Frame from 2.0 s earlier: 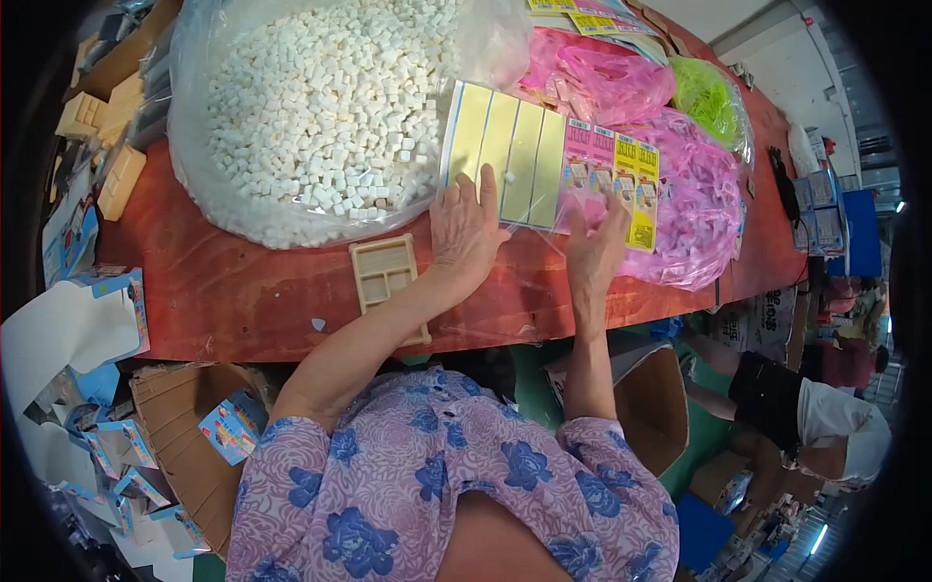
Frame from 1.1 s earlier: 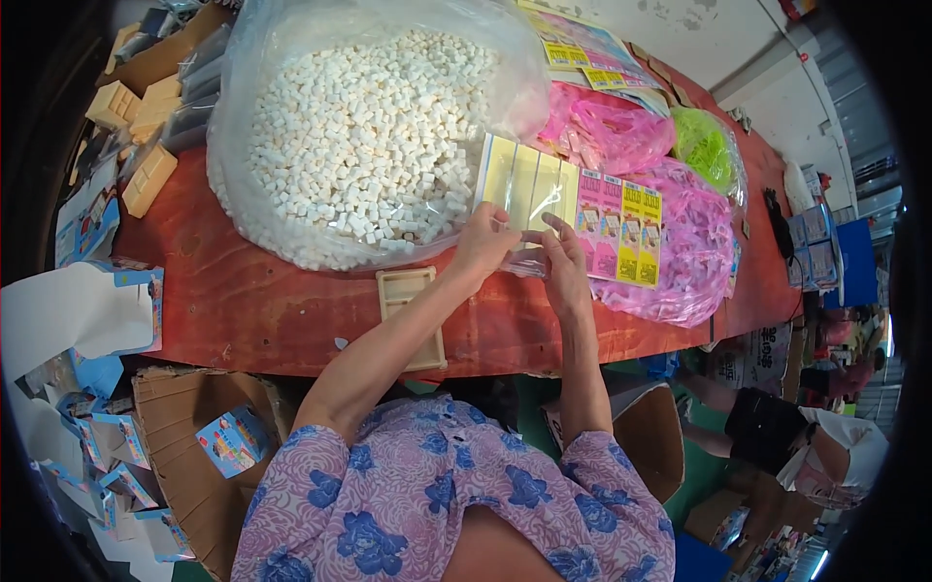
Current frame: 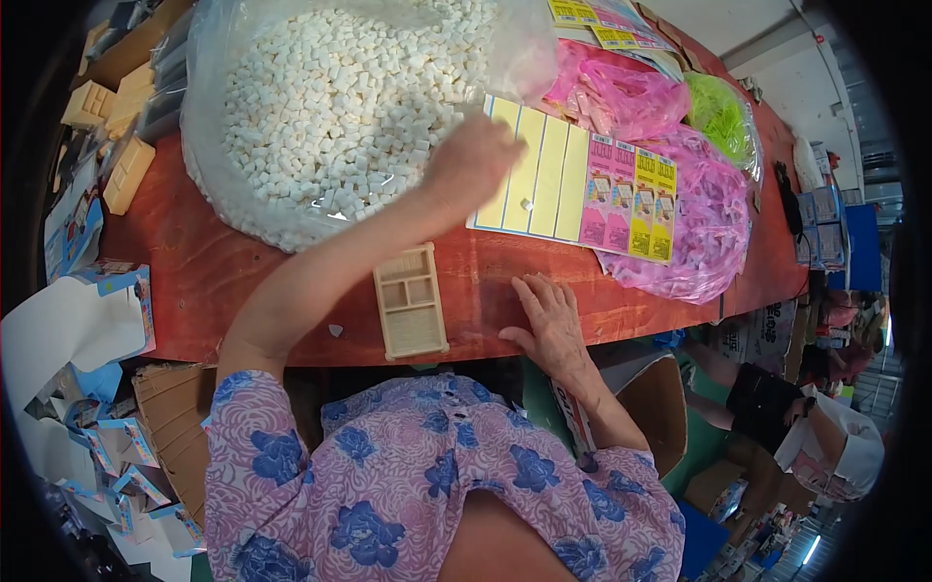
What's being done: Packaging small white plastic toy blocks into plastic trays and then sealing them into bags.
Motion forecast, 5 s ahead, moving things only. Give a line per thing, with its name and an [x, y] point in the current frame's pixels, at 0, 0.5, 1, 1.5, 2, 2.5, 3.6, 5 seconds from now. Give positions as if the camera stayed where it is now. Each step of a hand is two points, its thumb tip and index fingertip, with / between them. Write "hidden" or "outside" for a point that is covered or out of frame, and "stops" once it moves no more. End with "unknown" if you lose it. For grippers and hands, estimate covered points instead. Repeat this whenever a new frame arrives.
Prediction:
beige compartment tray: [409, 301] [409, 301] [409, 301] [409, 301] [409, 301] [383, 307] [279, 152] [271, 131]
clear plastic bag: hidden hidden [487, 274] [428, 88] hidden hidden [425, 52] [425, 52]
left hand: [510, 163]/[517, 152] [516, 197]/[518, 195] [368, 31]/[372, 21] [302, 187]/[304, 178] [347, 329]/[337, 310] [391, 324]/[373, 294] [290, 154]/[273, 143] [300, 130]/[274, 124]
right hand: [514, 334]/[523, 280] [517, 312]/[523, 275] [518, 280]/[524, 274] [459, 90]/[457, 67] [434, 288]/[430, 264] [405, 327]/[405, 306] [365, 116]/[365, 82] [329, 120]/[318, 99]

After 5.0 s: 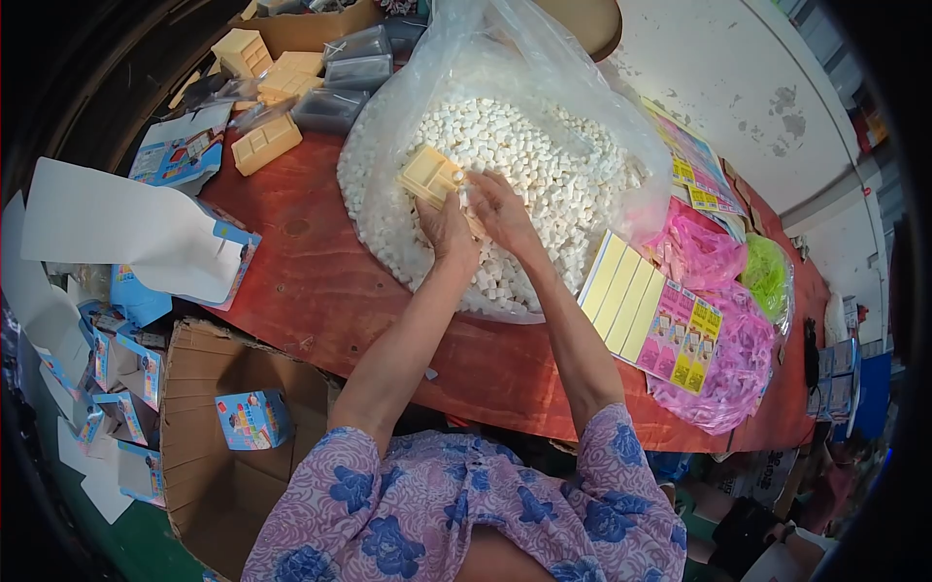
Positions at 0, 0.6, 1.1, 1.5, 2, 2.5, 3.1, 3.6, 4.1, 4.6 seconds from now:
beige compartment tray: [434, 185] [427, 177] [447, 188] [454, 199] [457, 201] [462, 207] [460, 199] [457, 195] [468, 210] [459, 216]
yellow and pink sticker sheet: [651, 313] [651, 313] [651, 313] [651, 313] [651, 313] [651, 313] [660, 309] [503, 396] [499, 359] [508, 366]
handful of small white blocks: [463, 186] [466, 193] [468, 199] [472, 213] [473, 215] [476, 222] [475, 214] [467, 212] [476, 226] [466, 234]
clear plastic bag: [567, 173] [567, 173] [567, 173] [535, 237] [576, 228] [576, 228] [576, 228] hidden hidden hidden
left hand: [457, 197]/[434, 180] [445, 182]/[437, 165] [446, 190]/[433, 170] [450, 201]/[438, 178] [451, 201]/[446, 181] [454, 207]/[450, 188] [451, 197]/[453, 180] [447, 194]/[447, 179] [457, 209]/[457, 192] [447, 216]/[448, 198]
right hand: [480, 199]/[478, 178] [458, 174]/[455, 176] [594, 226]/[591, 210] [554, 246]/[575, 208] [576, 235]/[585, 215] [652, 304]/[666, 269] [697, 289]/[698, 285] [533, 346]/[530, 340] [525, 307]/[527, 300] [706, 347]/[704, 348]

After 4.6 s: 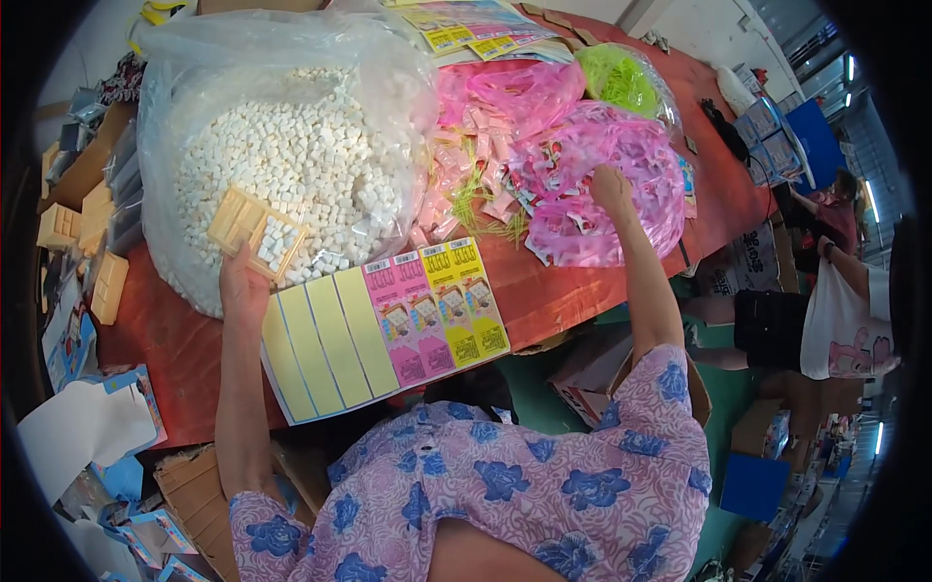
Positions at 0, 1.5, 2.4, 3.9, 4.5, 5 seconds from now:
beige compartment tray: [258, 233] [265, 235] [298, 232] [282, 236] [269, 238] [271, 233]
small red and white sachet: hidden [494, 166] [305, 181] [260, 209] [245, 213] [246, 210]
handful of small white blocks: [278, 242] [285, 241] [312, 250] [299, 255] [286, 254] [289, 248]
clear plastic bag: hidden hidden hidden [308, 100] [274, 131] [274, 131]
left hand: [248, 241]/[246, 223] [251, 238]/[252, 221] [290, 231]/[293, 210] [274, 240]/[277, 217] [258, 244]/[257, 219] [260, 238]/[257, 219]
right hand: [595, 180]/[595, 182] [500, 173]/[501, 159] [308, 190]/[310, 182] [326, 95]/[332, 93] [373, 195]/[340, 189] [349, 180]/[312, 176]

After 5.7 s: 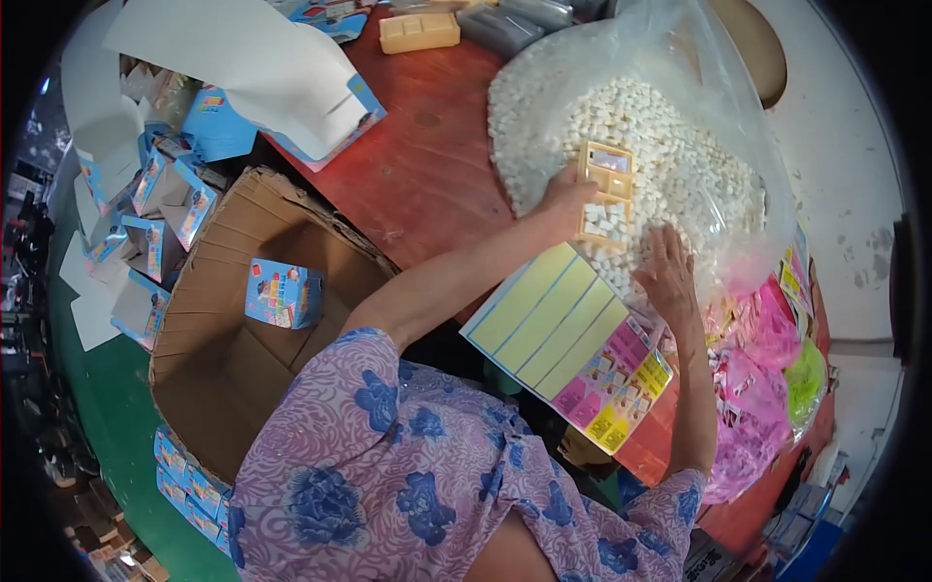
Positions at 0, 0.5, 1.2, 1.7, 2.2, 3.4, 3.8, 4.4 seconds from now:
beige compartment tray: [604, 194] [593, 188] [615, 213] [603, 218] [625, 212] [598, 206] stops
yellow and pink sticker sheet: [574, 346] [574, 346] [574, 346] [574, 346] [598, 323] [591, 316] [587, 317] [592, 327]
pink label sticker: [600, 368] [600, 368] [600, 368] [600, 368] [600, 368] [600, 368] [615, 330] [612, 342]
small red and white sachet: [609, 160] [596, 153] [621, 176] [604, 181] [630, 178] [594, 172] stops
handful of small white blocks: [603, 221] [593, 213] [612, 238] [602, 243] [619, 241] [604, 231] stops
clear plastic bag: [711, 196] [711, 196] [685, 227] [707, 255] stops
left hand: [600, 185]/[605, 168] [590, 183]/[594, 168] [610, 192]/[617, 190] [598, 219]/[600, 201] [615, 217]/[620, 202] [593, 208]/[592, 193] stops
right hand: [649, 271]/[656, 232] [702, 278]/[704, 257] [642, 215]/[648, 218] [636, 312]/[644, 308] [639, 299]/[644, 289] [637, 294]/[639, 280] [635, 290]/[638, 276] [650, 344]/[649, 334]

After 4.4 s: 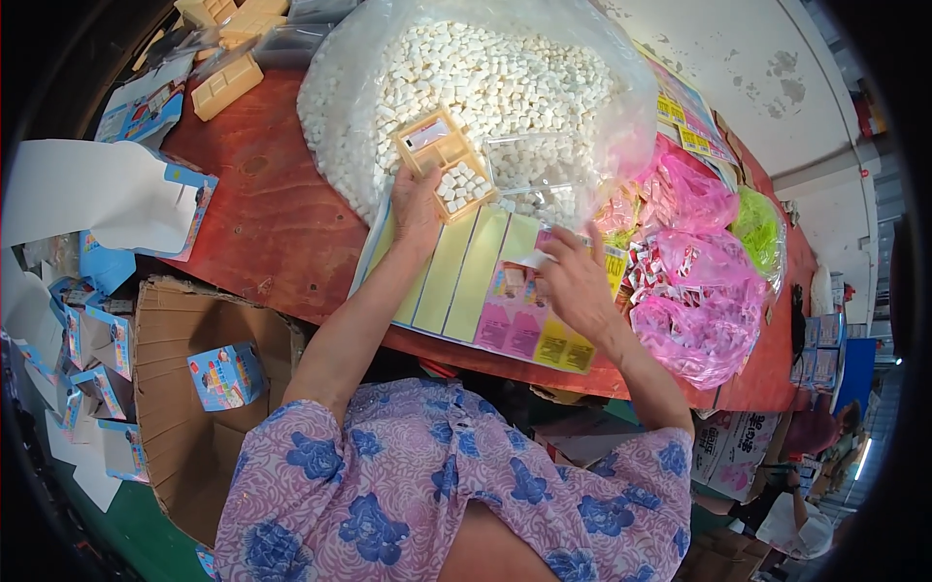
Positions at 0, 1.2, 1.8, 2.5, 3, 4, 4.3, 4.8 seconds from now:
beige compartment tray: [444, 164] [476, 176] [507, 163] [515, 146] [524, 144] [517, 162] [459, 142] [377, 141]
pink label sticker: [508, 290] [464, 163] [492, 149] [513, 132] [519, 136] [512, 153] [455, 127] [358, 126]
small red and white sachet: [427, 134] [464, 133] [509, 122] [519, 102] [534, 113] [523, 131] [449, 96] [344, 106]
handful of small white blocks: [462, 186] [488, 204] [505, 196] [512, 180] [514, 182] [510, 201] [462, 179] [391, 171]
left hand: [440, 168]/[434, 156] [471, 178]/[470, 159] [487, 167]/[480, 149] [512, 136]/[523, 144] [511, 146]/[500, 144] [512, 157]/[500, 167] [453, 129]/[478, 126] [354, 133]/[373, 109]
right hand: [559, 272]/[551, 262] [530, 142]/[546, 129] [527, 156]/[519, 157] [540, 141]/[529, 137] [544, 152]/[533, 139] [527, 160]/[522, 140] [529, 142]/[506, 132] [421, 180]/[409, 167]

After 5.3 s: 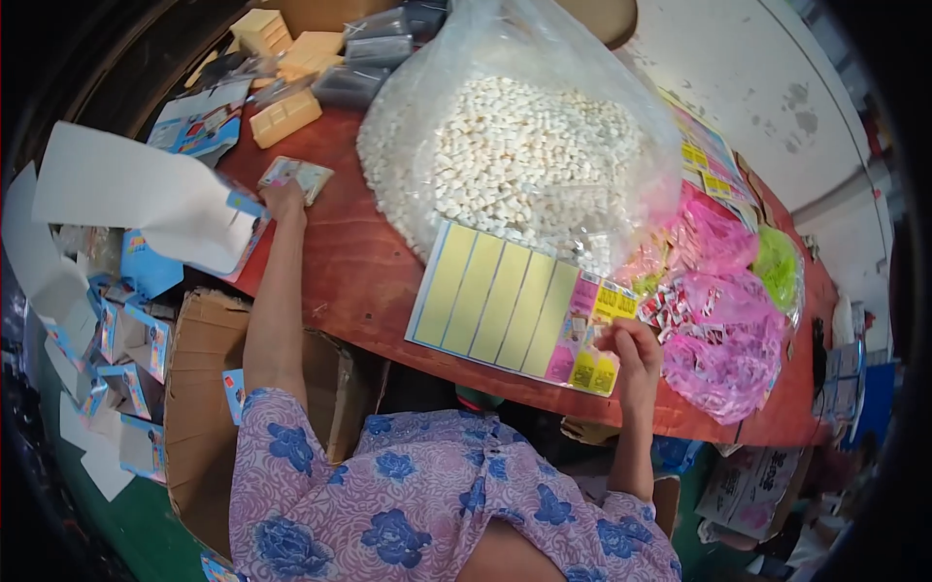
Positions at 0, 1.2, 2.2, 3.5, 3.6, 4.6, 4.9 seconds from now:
left hand: [297, 177]/[284, 182] [389, 378]/[389, 383] [408, 386]/[407, 380] [331, 263]/[317, 238] [307, 274]/[285, 251] [297, 240]/[280, 220] [326, 214]/[310, 194]
right hand: [623, 333]/[614, 326] [564, 499]/[561, 508] [586, 438]/[584, 439] [474, 214]/[466, 191] [434, 219]/[422, 196] [311, 134]/[297, 109] [308, 143]/[298, 110]

